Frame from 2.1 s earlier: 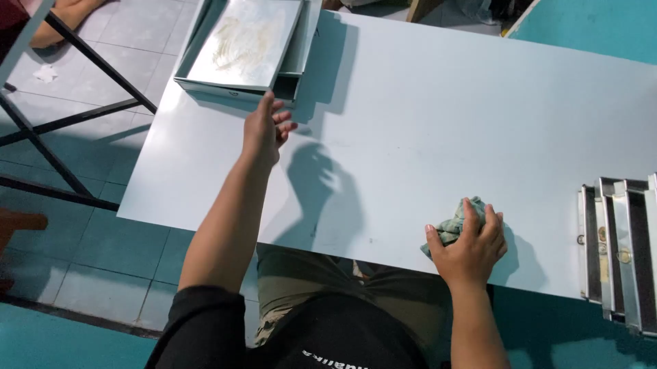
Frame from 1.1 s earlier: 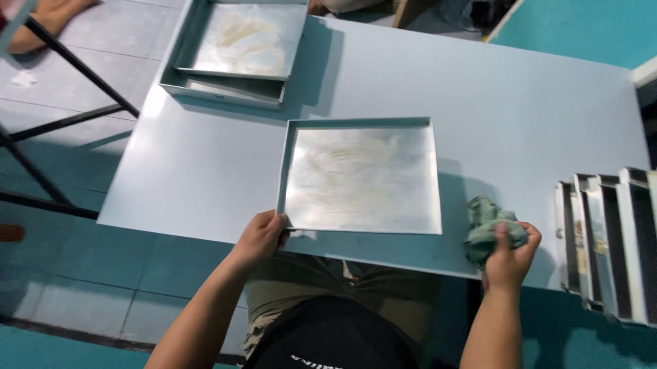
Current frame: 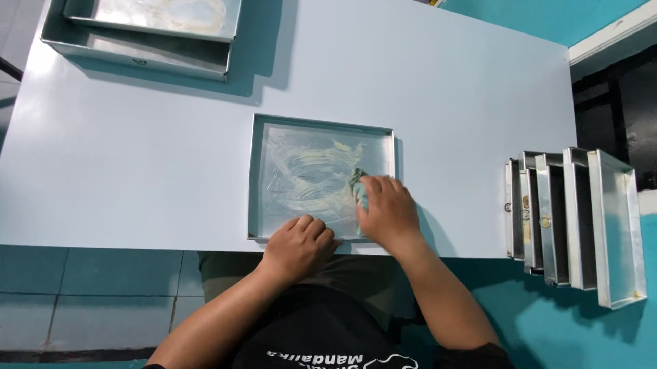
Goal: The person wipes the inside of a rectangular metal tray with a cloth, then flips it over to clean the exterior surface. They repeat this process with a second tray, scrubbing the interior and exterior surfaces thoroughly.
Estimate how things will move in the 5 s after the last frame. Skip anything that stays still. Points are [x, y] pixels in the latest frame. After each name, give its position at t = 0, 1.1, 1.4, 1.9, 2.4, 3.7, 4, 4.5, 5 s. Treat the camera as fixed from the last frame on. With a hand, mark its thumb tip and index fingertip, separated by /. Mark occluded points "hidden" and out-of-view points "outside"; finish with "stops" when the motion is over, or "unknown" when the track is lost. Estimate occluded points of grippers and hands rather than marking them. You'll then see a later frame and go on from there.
crumpled green cloth: [364, 188] [371, 165] [365, 210] [374, 166] [377, 223] [393, 229] [386, 220] [381, 168] [292, 152]
right hand: [360, 206]/[361, 179] [369, 153]/[367, 135] [360, 222]/[358, 209] [371, 143]/[370, 137] [367, 233]/[363, 234] [366, 230]/[361, 230] [382, 231]/[375, 191] [380, 156]/[392, 145] [282, 141]/[283, 132]

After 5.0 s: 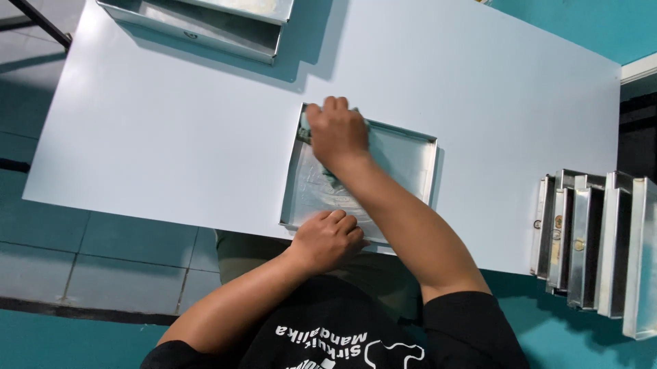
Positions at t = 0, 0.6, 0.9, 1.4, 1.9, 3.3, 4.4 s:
crumpled green cloth: [326, 144] [417, 172] [356, 138] [391, 144] [350, 144] [349, 140] [382, 158]
right hand: [318, 131]/[321, 122] [427, 154]/[426, 154] [345, 129]/[343, 133] [385, 160]/[369, 150] [350, 143]/[342, 138] [348, 146]/[339, 151] [392, 177]/[373, 163]

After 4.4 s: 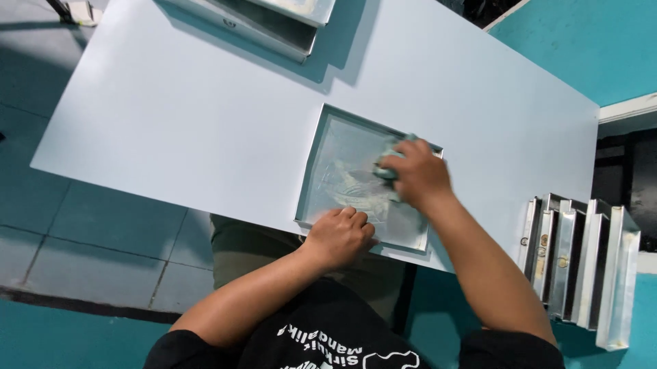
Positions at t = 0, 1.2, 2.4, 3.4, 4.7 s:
crumpled green cloth: [395, 164] [411, 186] [356, 150] [340, 130] [369, 139]
right hand: [403, 183]/[387, 167] [424, 187]/[404, 184] [354, 156]/[341, 158] [323, 145]/[322, 150] [366, 149]/[358, 151]

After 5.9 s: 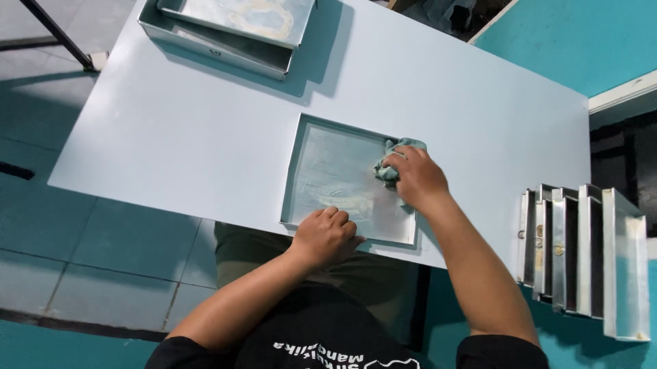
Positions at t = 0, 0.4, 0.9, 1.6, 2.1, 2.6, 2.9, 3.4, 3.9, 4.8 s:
crumpled green cloth: [397, 163] [399, 156] [396, 158] [314, 175] [388, 178] [325, 184] [392, 189] [335, 190] [351, 152] [334, 175]
left hand: [358, 238]/[347, 233] [288, 198]/[272, 180] [285, 197]/[283, 173] [282, 197]/[283, 174] [284, 193]/[285, 172] [281, 190]/[283, 171] stops
right hand: [406, 181]/[389, 166] [380, 170]/[383, 162] [387, 168]/[413, 150] [311, 202]/[307, 179] [379, 197]/[381, 179] [324, 219]/[313, 203] [393, 216]/[386, 199] [335, 223]/[320, 208] [338, 173]/[321, 157] [317, 214]/[297, 198]

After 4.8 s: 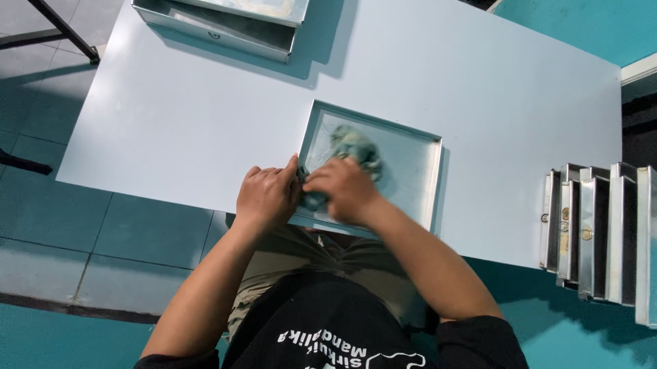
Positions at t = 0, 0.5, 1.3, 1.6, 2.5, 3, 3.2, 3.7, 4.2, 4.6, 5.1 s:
crumpled green cloth: [347, 164] [418, 188] [373, 184] [376, 190] [321, 188] [319, 139] [320, 141] [403, 162] [326, 183] [402, 156] [313, 173]
right hand: [331, 205]/[309, 190] [419, 223]/[411, 233] [370, 218]/[347, 218] [366, 204]/[387, 162] [324, 204]/[315, 185] [319, 128]/[313, 120] [321, 127]/[312, 120] [417, 155]/[408, 145] [329, 189]/[315, 192] [406, 165]/[411, 143] [316, 193]/[313, 180]

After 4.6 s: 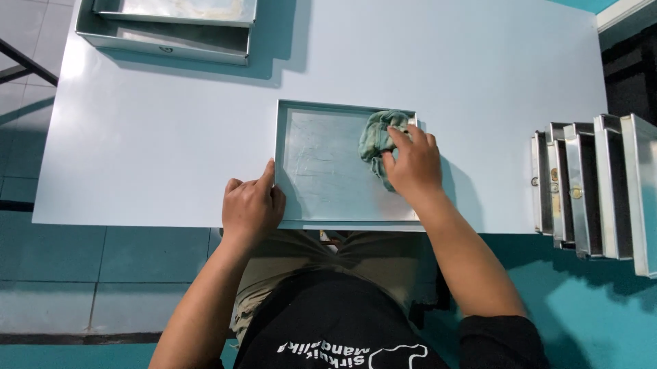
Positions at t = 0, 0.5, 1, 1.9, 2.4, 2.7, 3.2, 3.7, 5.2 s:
shallow rectangular metal tray: [347, 163] [349, 165] [347, 160] [351, 170] [350, 167] [349, 166] [351, 169] [358, 150] [358, 160]
crumpled green cloth: [382, 145] [293, 177] [335, 161] [399, 168] [304, 131] [301, 179] [408, 184] [434, 187] [438, 176]
left hand: [272, 187]/[272, 165] [274, 188]/[273, 164] [272, 184]/[274, 164] [275, 188]/[279, 167] [274, 188]/[277, 166] [274, 188]/[275, 167] [276, 189]/[276, 168] [277, 166]/[276, 149] [321, 201]/[301, 169]
right hand: [387, 153]/[389, 130] [299, 196]/[294, 183] [347, 174]/[336, 166] [411, 170]/[406, 170] [303, 135]/[291, 133] [310, 194]/[297, 184] [419, 198]/[412, 193] [443, 167]/[431, 145] [447, 167]/[488, 129]

